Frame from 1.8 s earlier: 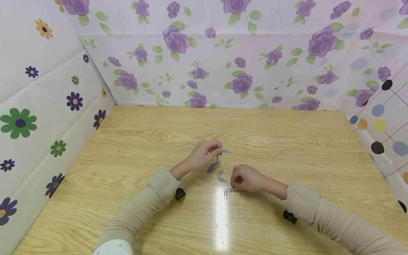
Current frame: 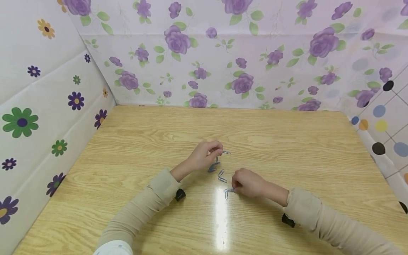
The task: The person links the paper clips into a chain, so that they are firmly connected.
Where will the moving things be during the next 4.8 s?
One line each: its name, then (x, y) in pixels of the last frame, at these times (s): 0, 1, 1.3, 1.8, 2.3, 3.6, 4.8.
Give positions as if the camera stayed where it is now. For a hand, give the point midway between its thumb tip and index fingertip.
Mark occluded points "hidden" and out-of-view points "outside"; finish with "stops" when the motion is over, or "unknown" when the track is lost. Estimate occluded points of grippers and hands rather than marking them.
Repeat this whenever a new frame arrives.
blue paper clip chain: (216, 162) (217, 162) (217, 162) (215, 161) (217, 161) (206, 159) (203, 159)
blue paper clip: (231, 190) (231, 153) (229, 153) (232, 154) (232, 151) (217, 145) (220, 146)
left hand: (219, 151) (221, 152) (221, 152) (219, 151) (218, 149) (208, 144) (207, 144)
right hand: (232, 188) (230, 152) (226, 151) (231, 152) (232, 150) (218, 141) (218, 145)

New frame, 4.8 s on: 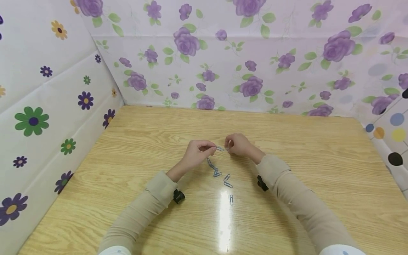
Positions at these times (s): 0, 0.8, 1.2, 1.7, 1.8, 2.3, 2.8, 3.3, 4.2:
left hand: (214, 147) (217, 148) (218, 149) (216, 149) (216, 149) (221, 147) (223, 152) (220, 149) (218, 146)
right hand: (225, 148) (225, 145) (222, 148) (226, 151) (226, 151) (228, 147) (227, 146) (234, 160) (227, 178)

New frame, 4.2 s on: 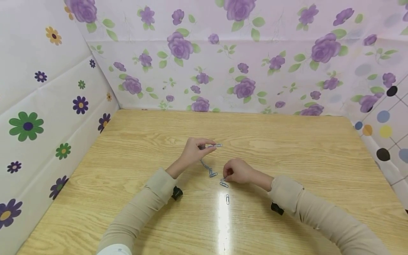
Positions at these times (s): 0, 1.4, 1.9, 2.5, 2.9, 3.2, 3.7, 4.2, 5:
blue paper clip: (224, 180) (223, 151) (226, 150) (229, 150) (228, 149) (226, 150) (228, 150) (226, 150) (224, 149)
left hand: (213, 146) (216, 150) (216, 151) (217, 152) (215, 151) (222, 151) (221, 152) (220, 150) (217, 150)
right hand: (222, 178) (222, 152) (227, 151) (230, 150) (228, 148) (228, 148) (228, 148) (230, 165) (224, 183)

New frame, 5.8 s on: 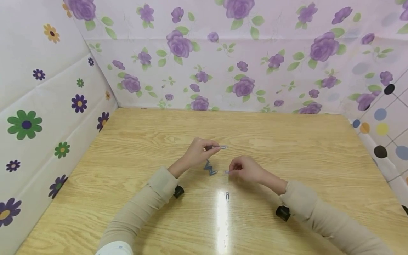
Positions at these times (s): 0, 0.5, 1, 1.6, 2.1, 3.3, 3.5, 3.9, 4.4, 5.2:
blue paper clip: (228, 172) (231, 166) (233, 157) (229, 147) (232, 146) (227, 146) stops
right hand: (226, 173) (226, 166) (230, 156) (228, 146) (232, 145) (232, 161) (231, 170) (225, 187) (225, 193) (226, 186)

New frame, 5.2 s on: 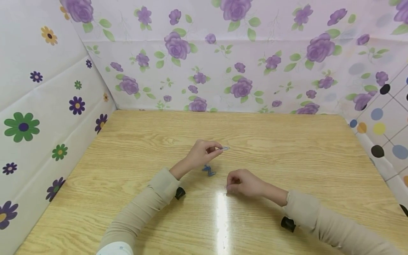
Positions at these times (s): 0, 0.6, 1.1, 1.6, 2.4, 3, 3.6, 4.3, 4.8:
blue paper clip: (227, 193) (230, 175) (233, 166) (232, 155) (229, 151) (229, 153) (232, 147) (231, 151) (209, 151)
left hand: (220, 150) (219, 151) (219, 151) (220, 151) (221, 152) (221, 154) (220, 154) (227, 154) (207, 156)
right hand: (225, 187) (225, 175) (227, 167) (229, 156) (227, 153) (227, 154) (231, 146) (229, 149) (226, 150)

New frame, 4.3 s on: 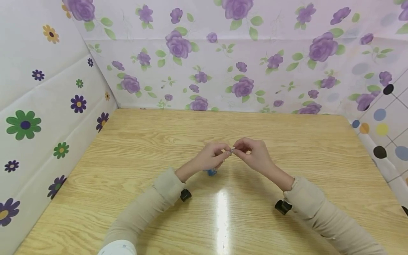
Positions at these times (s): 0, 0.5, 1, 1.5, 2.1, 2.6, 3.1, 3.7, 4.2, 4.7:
blue paper clip chain: (212, 170) (207, 170) (194, 175) (193, 174) (198, 173) (215, 171) (221, 173) (231, 168) (229, 174) (232, 177)
blue paper clip: (231, 151) (210, 151) (182, 155) (175, 153) (182, 150) (199, 148) (219, 149) (225, 148) (225, 149) (227, 153)
left hand: (228, 154) (207, 155) (181, 161) (174, 157) (180, 155) (197, 152) (214, 151) (220, 150) (219, 151) (221, 154)
right hand: (230, 149) (227, 149) (218, 162) (211, 172) (221, 163) (234, 150) (236, 149) (243, 141) (237, 151) (236, 157)

